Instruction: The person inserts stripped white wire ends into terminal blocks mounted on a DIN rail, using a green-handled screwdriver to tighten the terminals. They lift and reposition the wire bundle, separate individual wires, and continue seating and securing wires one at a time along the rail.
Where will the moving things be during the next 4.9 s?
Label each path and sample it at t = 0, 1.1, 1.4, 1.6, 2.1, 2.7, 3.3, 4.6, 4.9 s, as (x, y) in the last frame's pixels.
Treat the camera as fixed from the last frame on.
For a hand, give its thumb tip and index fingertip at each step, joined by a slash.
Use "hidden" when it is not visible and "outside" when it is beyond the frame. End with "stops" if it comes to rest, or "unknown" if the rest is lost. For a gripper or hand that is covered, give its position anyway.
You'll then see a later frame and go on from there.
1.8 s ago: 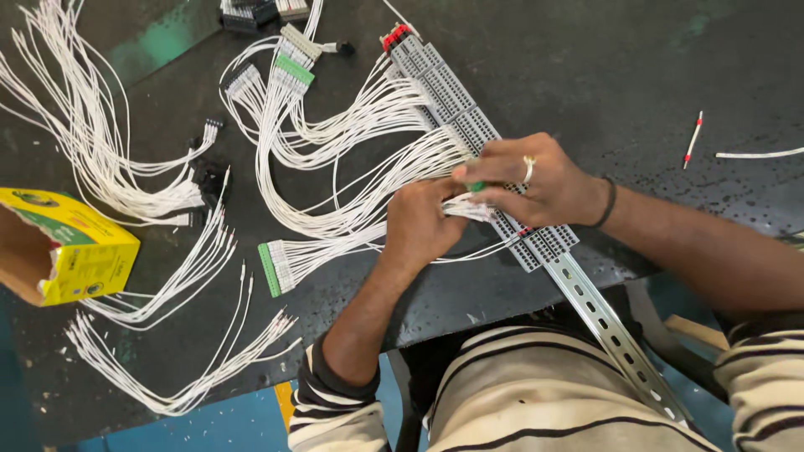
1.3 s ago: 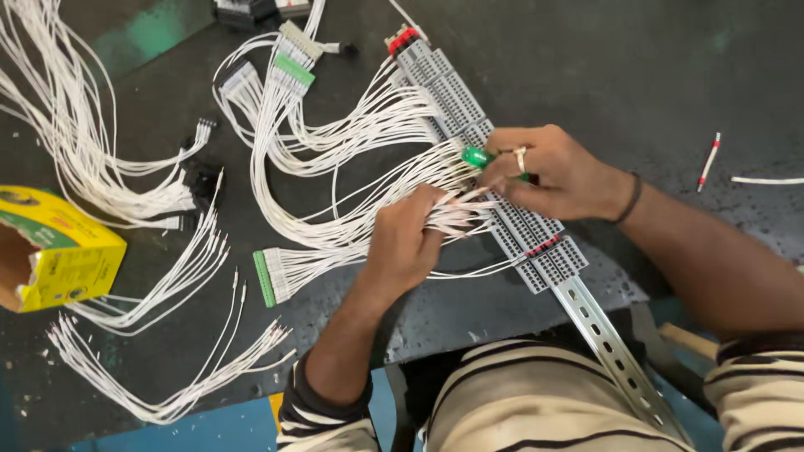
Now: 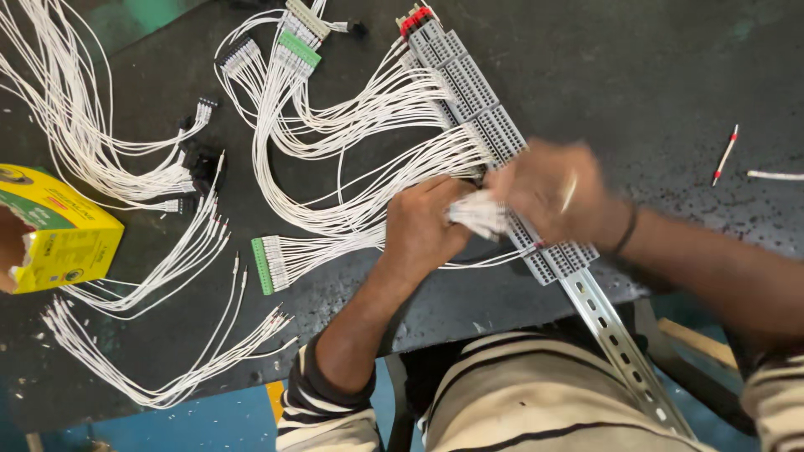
green-handled screwdriver: hidden (506, 172) (511, 165) (512, 156) (514, 151) (498, 169) (513, 157) hidden (639, 99)
left hand: (482, 212)/(472, 193) (432, 184)/(434, 168) (445, 190)/(451, 169) (451, 202)/(461, 180) (481, 246)/(489, 227) (477, 251)/(482, 226) (482, 248)/(480, 222) (494, 243)/(496, 215) (468, 220)/(484, 199)
right hand: (493, 194)/(480, 173) (509, 204)/(500, 196) (497, 200)/(497, 186) (502, 190)/(502, 175) (513, 188)/(494, 171) (500, 187)/(486, 135) (509, 182)/(496, 127) (517, 230)/(509, 208) (544, 169)/(541, 161)

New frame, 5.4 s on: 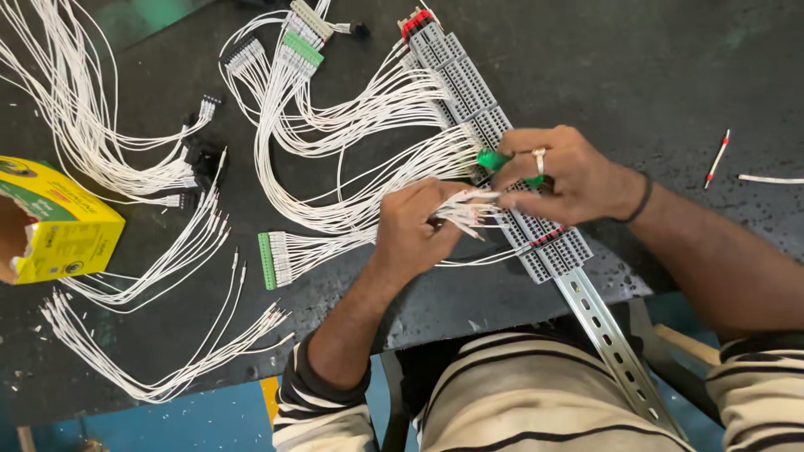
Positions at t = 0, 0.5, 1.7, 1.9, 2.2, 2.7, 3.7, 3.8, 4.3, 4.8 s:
green-handled screwdriver: (513, 169) (512, 172) hidden hidden hidden (506, 171) (510, 177) (496, 180) (505, 174) (498, 183)
white wire bundle with green connector: (367, 237) (370, 238) (380, 239) (383, 239) (382, 239) (373, 240) stops
left hand: (463, 211)/(466, 193) (476, 227)/(476, 207) (495, 256)/(503, 236) (498, 247)/(505, 228) (494, 256)/(495, 234) (474, 212)/(474, 198) (471, 217)/(473, 200) (478, 225)/(474, 206) (470, 250)/(475, 233) (471, 246)/(482, 226)
right hand: (508, 209)/(502, 192) (503, 214)/(499, 190) (524, 246)/(528, 225) (519, 248)/(515, 226) (526, 246)/(513, 227) (511, 188)/(495, 184) (512, 214)/(509, 199) (511, 214)/(505, 198) (501, 199)/(492, 137) (489, 215)/(473, 172)

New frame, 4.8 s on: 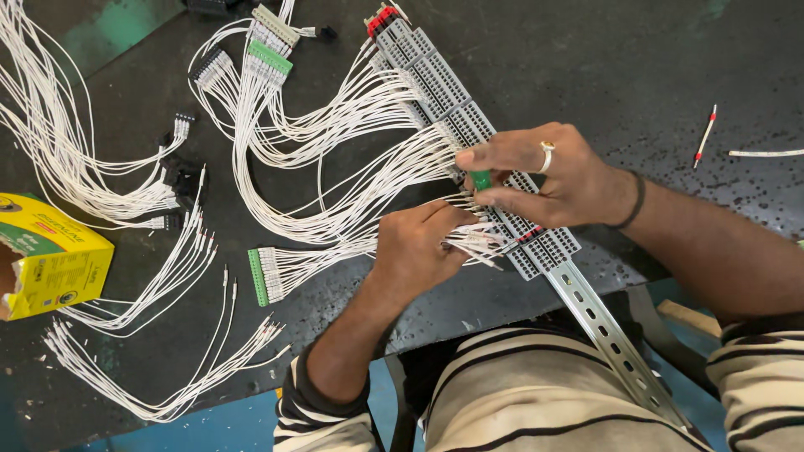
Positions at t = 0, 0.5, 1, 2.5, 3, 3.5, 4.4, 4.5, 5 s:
green-handled screwdriver: (481, 178) (484, 169) (487, 162) (479, 207) (496, 142) (516, 69) (523, 79) (501, 101) (509, 118)
left hand: (463, 242)/(472, 221) (475, 226)/(477, 209) (461, 207)/(453, 201) (469, 253)/(473, 230) (473, 244)/(477, 223) (441, 210)/(444, 200) (452, 192)/(442, 181) (454, 196)/(442, 186) (458, 200)/(449, 180)
right hand: (476, 211)/(453, 170) (498, 210)/(497, 186) (498, 190)/(486, 180) (478, 241)/(449, 209) (498, 233)/(490, 209) (510, 127)/(513, 108) (516, 105)/(504, 56) (500, 126)/(505, 46) (464, 182)/(440, 157)

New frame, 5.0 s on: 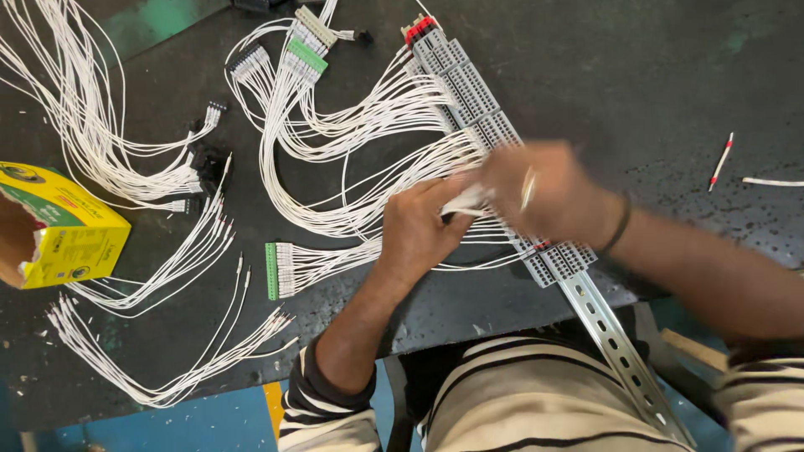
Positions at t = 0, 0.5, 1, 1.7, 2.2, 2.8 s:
green-handled screwdriver: (532, 131) (539, 149) (514, 163) (509, 133) (497, 198) (489, 204)
left hand: (472, 209)/(465, 189) (471, 200)/(469, 180) (473, 208)/(470, 196) (485, 251)/(490, 235) (489, 265)/(491, 253) (487, 253)/(485, 241)
right hand: (481, 191)/(462, 163) (516, 170)/(521, 156) (518, 201)/(511, 186) (509, 174)/(496, 165) (493, 221)/(474, 179) (489, 226)/(467, 184)

